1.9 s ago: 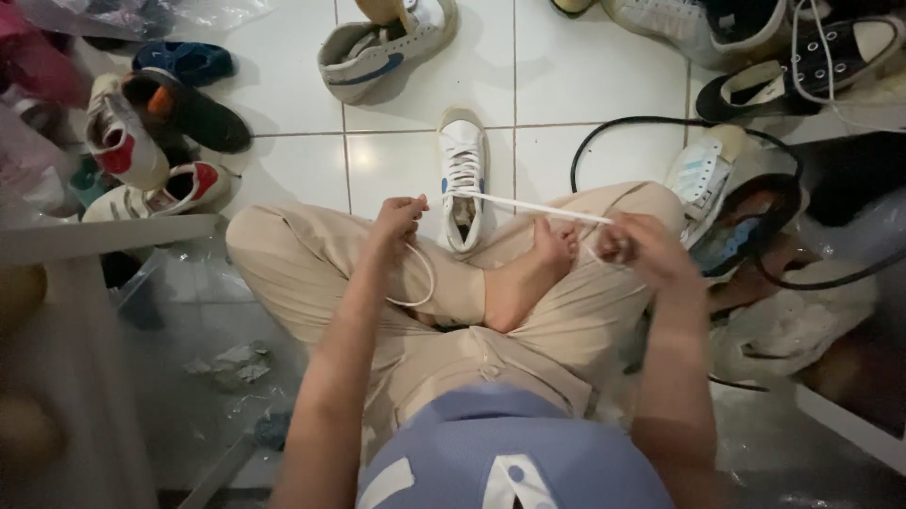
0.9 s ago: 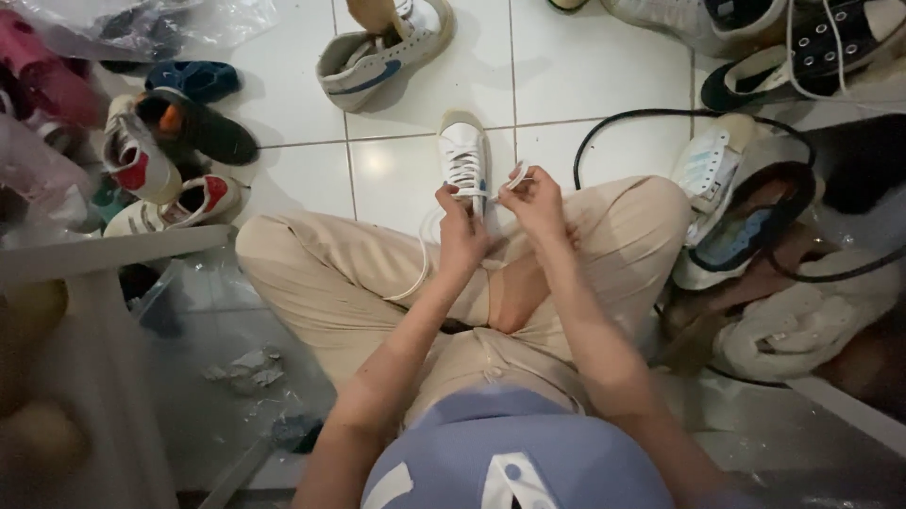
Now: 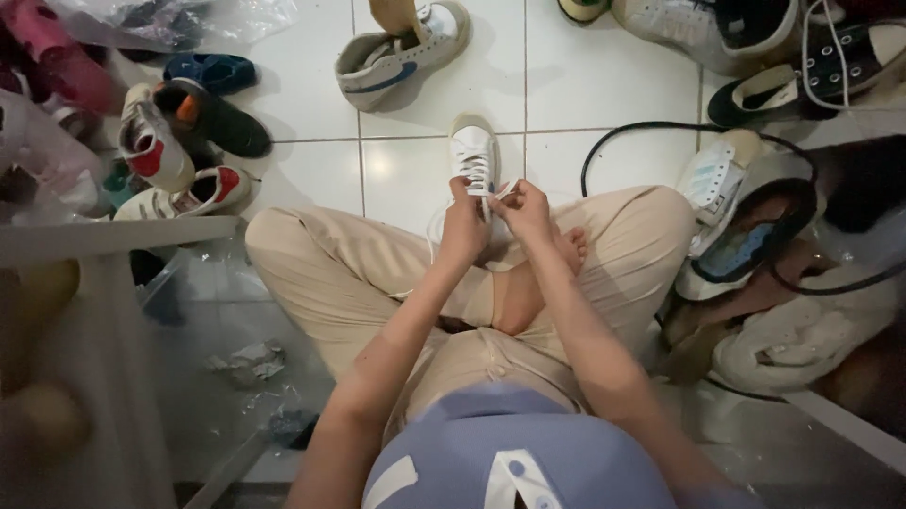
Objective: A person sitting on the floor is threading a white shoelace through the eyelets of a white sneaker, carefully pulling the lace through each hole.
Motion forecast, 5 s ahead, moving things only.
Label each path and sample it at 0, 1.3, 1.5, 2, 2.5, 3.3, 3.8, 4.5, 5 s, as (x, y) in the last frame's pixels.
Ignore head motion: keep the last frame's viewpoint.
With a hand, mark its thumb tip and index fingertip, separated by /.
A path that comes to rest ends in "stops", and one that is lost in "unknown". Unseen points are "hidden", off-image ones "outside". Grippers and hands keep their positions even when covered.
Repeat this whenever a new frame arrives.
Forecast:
white sneaker with blue swoosh: (476, 180) (472, 186) (470, 186) (472, 185) (475, 184) (470, 185) (472, 180) (464, 192) (464, 200)
white shoelace: (483, 192) (476, 201) (477, 203) (475, 208) (466, 221) (481, 197) (480, 191) (470, 200) (468, 208)
left hand: (480, 209)/(471, 182) (466, 219)/(453, 200) (466, 220)/(453, 205) (425, 244)/(402, 241) (316, 317)/(270, 318) (465, 231)/(465, 214) (484, 215)/(475, 215) (483, 228)/(481, 231) (446, 218)/(446, 217)
right hand: (487, 196)/(500, 192) (474, 227)/(495, 192) (474, 224)/(498, 196) (495, 217)/(511, 194) (494, 217)/(505, 185) (499, 190)/(505, 190) (495, 191)/(493, 197) (493, 196)/(493, 191) (487, 226)/(493, 199)

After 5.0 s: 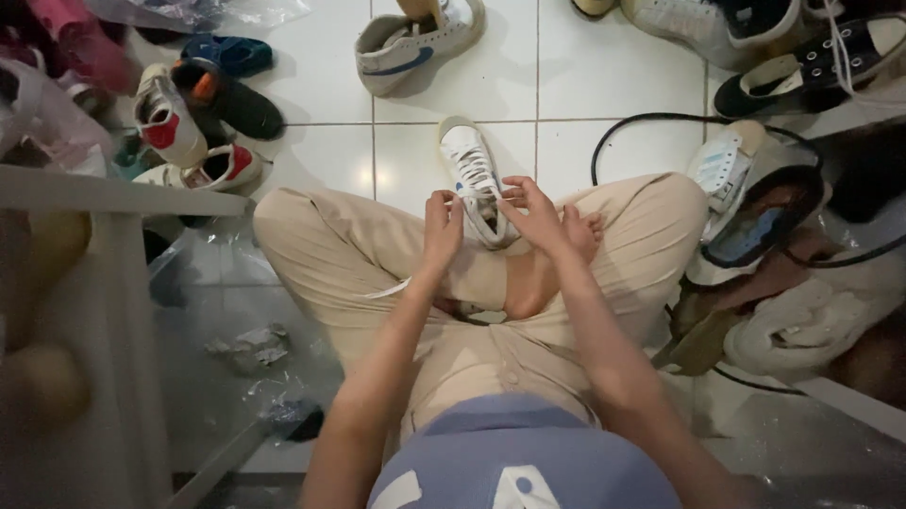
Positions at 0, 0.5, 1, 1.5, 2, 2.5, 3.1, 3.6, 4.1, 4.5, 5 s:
white sneaker with blue swoosh: (476, 181) (478, 176) (482, 166) (487, 167) (485, 160) (485, 160) (481, 164) (500, 163) stops
white shoelace: (480, 188) (483, 181) (493, 176) (502, 176) (498, 179) (480, 170) (504, 160) (502, 167) (493, 171) (491, 174) (486, 160)
left hand: (458, 196)/(458, 198) (456, 210)/(464, 214) (475, 204)/(473, 192) (488, 186)/(478, 192) (484, 180)/(495, 189) (449, 148)/(461, 147) (502, 199)/(480, 187) (479, 188)/(478, 190) (482, 196)/(480, 203) (477, 201)/(473, 209) (473, 194)/(460, 176)
right hand: (498, 206)/(504, 180) (511, 209)/(517, 178) (523, 192)/(527, 167) (522, 204)/(524, 187) (453, 230)/(459, 220) (474, 295)/(496, 302) (542, 146)/(525, 165) (511, 158)/(521, 150) (484, 169)/(490, 162) (480, 174)/(487, 166) (485, 167)/(479, 163)

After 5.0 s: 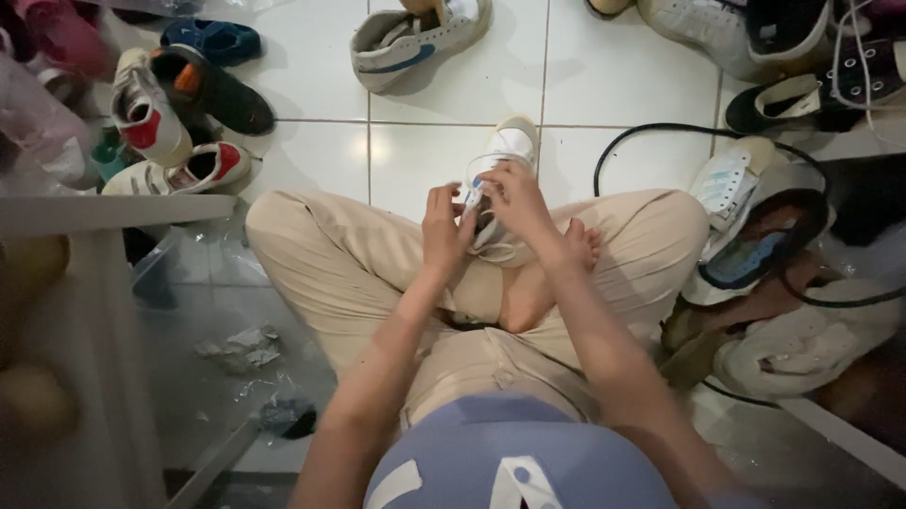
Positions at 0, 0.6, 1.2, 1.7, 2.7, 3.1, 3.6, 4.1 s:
white shoelace: (487, 177) (493, 176) (489, 195) (490, 208) (489, 211) (490, 213) (497, 211) (499, 204)
left hand: (472, 210)/(459, 192) (476, 203)/(473, 195) (474, 200)/(461, 188) (469, 198)/(459, 188) (478, 203)/(466, 202) (481, 207)/(465, 203) (483, 230)/(473, 223) (466, 194)/(466, 211)
right hand: (486, 185)/(479, 179) (484, 204)/(487, 196) (512, 251)/(519, 251) (583, 341)/(599, 343) (509, 275)/(511, 279) (531, 292)/(534, 295) (564, 257)/(566, 273) (608, 228)/(605, 259)

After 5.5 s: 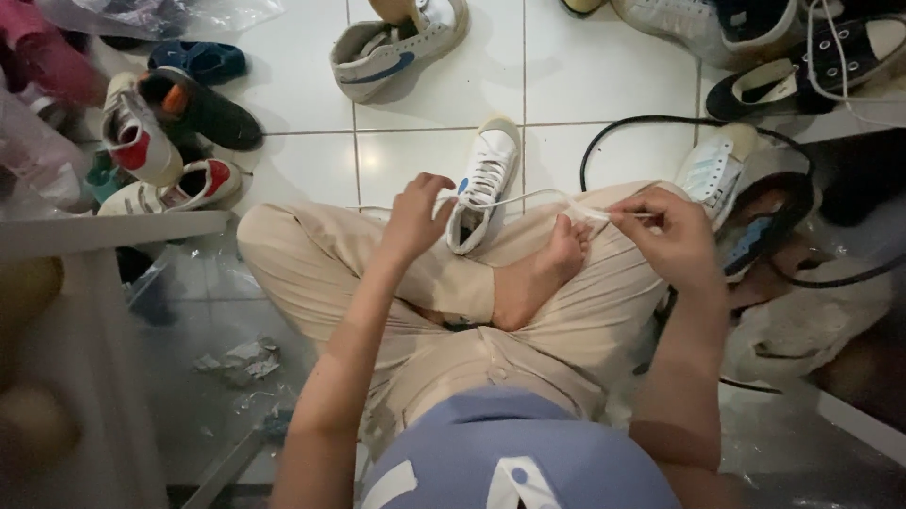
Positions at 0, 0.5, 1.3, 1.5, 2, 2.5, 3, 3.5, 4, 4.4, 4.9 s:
white shoelace: (491, 201) (492, 195) (497, 190) (498, 189) (499, 189) (498, 201) (508, 205) (513, 203) (500, 198) (496, 191) (496, 188)
left hand: (451, 203)/(450, 186) (466, 222)/(456, 214) (468, 205)/(476, 187) (472, 203)/(469, 204) (481, 202)/(492, 185) (457, 214)/(460, 210) (501, 222)/(497, 222) (517, 209)/(523, 197) (488, 216)/(471, 188) (478, 213)/(458, 194) (476, 214)/(455, 196)
right hand: (608, 214)/(614, 206) (614, 185)/(600, 181) (625, 170)/(614, 163) (596, 178)/(594, 167) (513, 216)/(514, 191) (525, 213)/(526, 211) (542, 206)/(522, 225) (528, 200)/(514, 190) (512, 204)/(509, 199) (499, 210)/(497, 207) (491, 213)/(490, 209)

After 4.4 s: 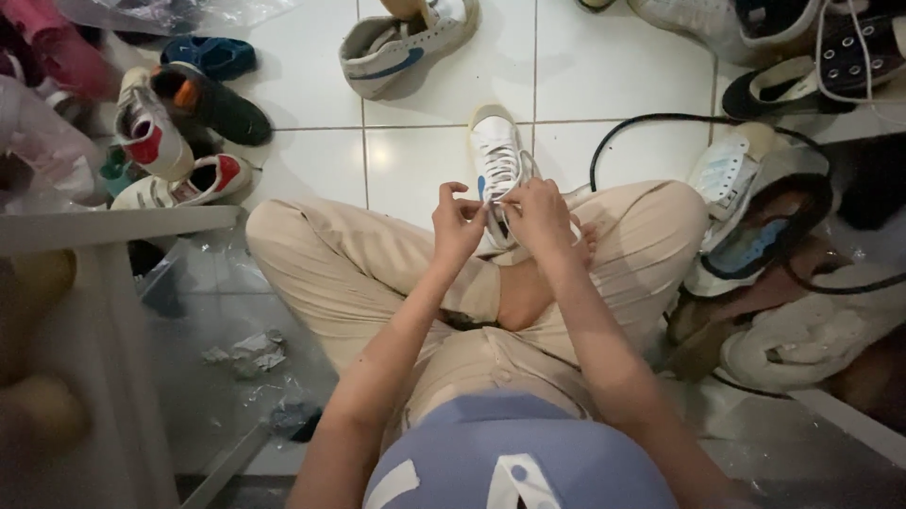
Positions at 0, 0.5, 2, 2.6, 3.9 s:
white shoelace: (504, 187) (504, 184) (499, 179) (495, 185) (470, 209)
left hand: (485, 209)/(466, 190) (483, 210)/(463, 191) (484, 185)/(473, 195) (467, 202)/(466, 221) (266, 253)/(285, 263)
right hand: (506, 206)/(504, 203) (498, 209)/(498, 205) (486, 218)/(515, 178) (490, 216)/(531, 178) (491, 216)/(536, 180)

